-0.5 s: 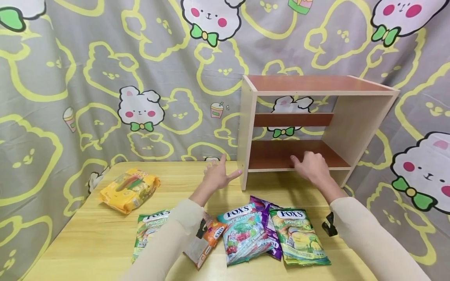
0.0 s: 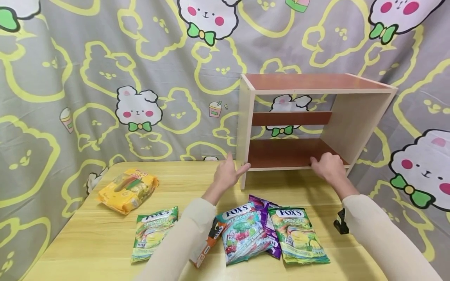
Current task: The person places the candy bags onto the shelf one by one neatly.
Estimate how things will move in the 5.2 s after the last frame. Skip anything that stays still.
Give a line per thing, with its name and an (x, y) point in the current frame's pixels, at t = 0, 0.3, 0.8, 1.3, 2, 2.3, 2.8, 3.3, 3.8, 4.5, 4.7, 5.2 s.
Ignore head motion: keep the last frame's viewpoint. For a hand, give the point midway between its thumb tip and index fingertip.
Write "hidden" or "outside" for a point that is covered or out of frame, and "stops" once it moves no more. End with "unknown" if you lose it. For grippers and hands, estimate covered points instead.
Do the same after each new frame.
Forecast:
small wooden shelf with red-brown boards: (307, 123) (307, 123) (307, 123) (306, 123) (306, 123) (306, 123) (306, 123) (305, 124) (297, 124) (270, 124) (257, 125) (238, 125)
left hand: (239, 158) (243, 156) (248, 153) (247, 153) (247, 161) (247, 162) (247, 163) (245, 165) (236, 164) (213, 166) (202, 167) (185, 166)
right hand: (319, 165) (335, 165) (359, 156) unknown

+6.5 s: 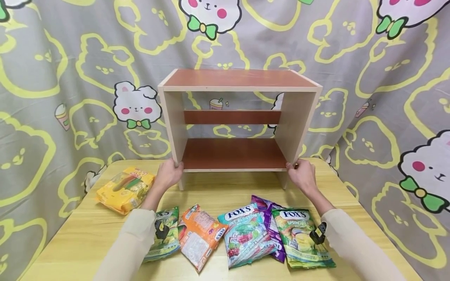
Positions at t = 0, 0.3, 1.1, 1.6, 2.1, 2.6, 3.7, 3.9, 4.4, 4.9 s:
right hand: (291, 167) (290, 168) (290, 168) (290, 168) (290, 167) (290, 167) (300, 200) (302, 210) (303, 222) (301, 219)

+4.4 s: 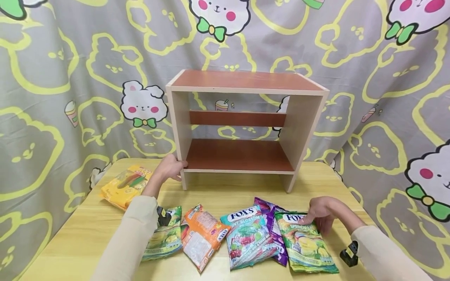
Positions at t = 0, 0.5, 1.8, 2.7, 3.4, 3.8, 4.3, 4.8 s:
green and yellow Fox's candy bag: (304, 241) (302, 236) (294, 222) (296, 219) (298, 216) (296, 212) (292, 208) (288, 202)
right hand: (307, 226) (305, 223) (299, 213) (300, 204) (299, 206) (295, 201) (293, 199) (294, 193)

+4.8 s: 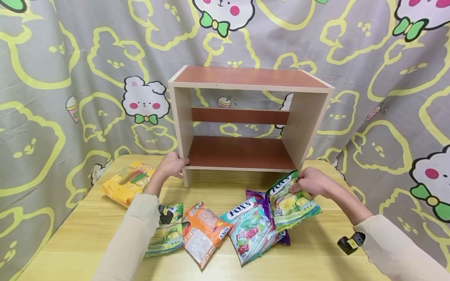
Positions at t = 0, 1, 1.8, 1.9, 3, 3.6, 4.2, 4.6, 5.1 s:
green and yellow Fox's candy bag: (291, 201) (278, 178) (271, 138) (271, 134) (279, 84) (278, 79) (276, 77) (275, 75) (274, 74)
right hand: (297, 192) (286, 168) (277, 124) (277, 120) (295, 71) (297, 64) (297, 73) (293, 75) (292, 75)

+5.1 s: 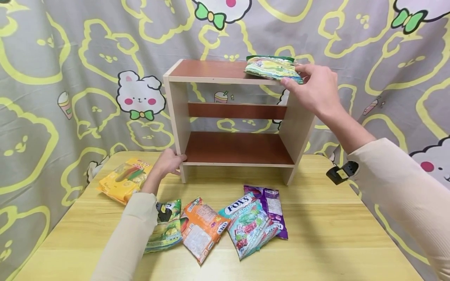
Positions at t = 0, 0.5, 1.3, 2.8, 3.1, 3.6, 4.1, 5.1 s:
green and yellow Fox's candy bag: (272, 68) (272, 67) (270, 66) (209, 64) (200, 63) stops
right hand: (290, 69) (280, 70) (265, 86) (195, 83) (185, 82) (184, 83) (188, 82) (207, 96)

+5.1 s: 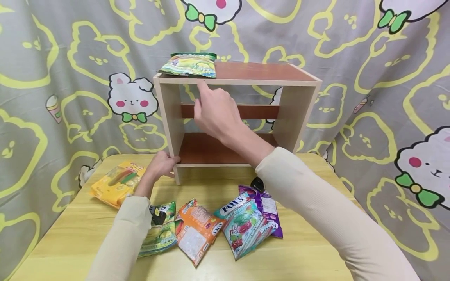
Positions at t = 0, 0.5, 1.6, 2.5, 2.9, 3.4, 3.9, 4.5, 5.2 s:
teal Fox's candy bag: (244, 225) (244, 225) (244, 225) (244, 225) (244, 225) (245, 224) (245, 223) (244, 217) (243, 210)
right hand: (198, 97) (216, 121) (237, 167) (248, 207) (248, 208) (249, 211) (249, 211) (247, 203) (244, 194)

